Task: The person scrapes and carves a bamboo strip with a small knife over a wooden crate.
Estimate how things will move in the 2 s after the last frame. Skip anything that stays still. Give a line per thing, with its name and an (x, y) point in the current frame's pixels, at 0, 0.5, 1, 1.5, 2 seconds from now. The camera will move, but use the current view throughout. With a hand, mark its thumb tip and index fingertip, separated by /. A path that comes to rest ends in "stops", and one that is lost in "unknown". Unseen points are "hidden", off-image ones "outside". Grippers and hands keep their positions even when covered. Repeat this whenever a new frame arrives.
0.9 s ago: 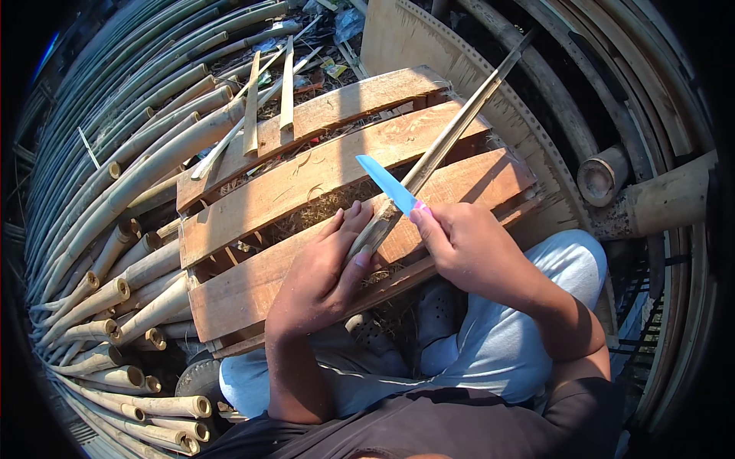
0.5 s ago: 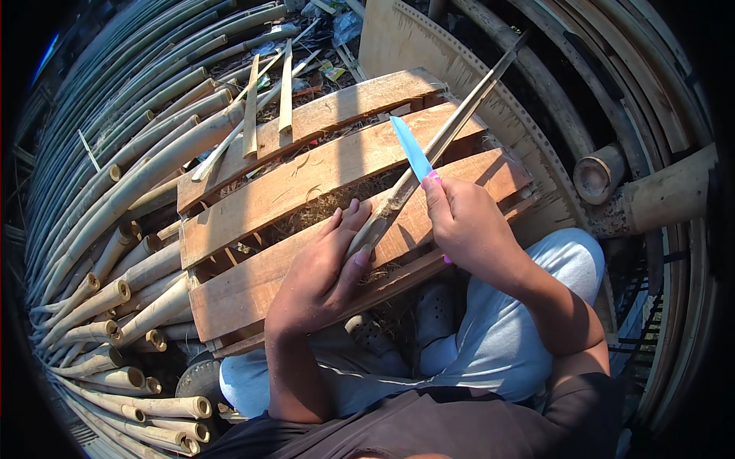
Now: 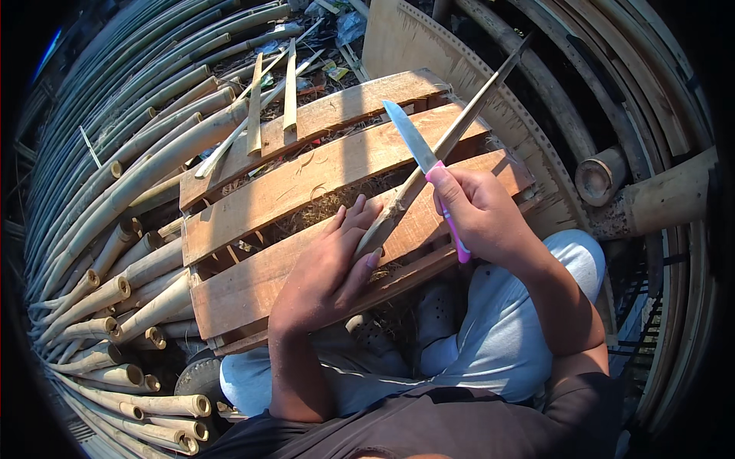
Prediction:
long bamboo strip: (444, 147) (445, 148) (444, 149) (438, 151) (408, 159)
small knife with pink handle: (434, 169) (422, 205) (409, 225) (454, 157) (465, 129)
left hand: (379, 255)/(379, 213) (382, 262)/(380, 227) (380, 256)/(382, 225) (376, 245)/(381, 227) (293, 270)/(302, 253)
right hand: (430, 165)/(437, 209) (420, 212)/(403, 187) (415, 212)/(406, 198) (437, 175)/(445, 176) (464, 139)/(468, 83)

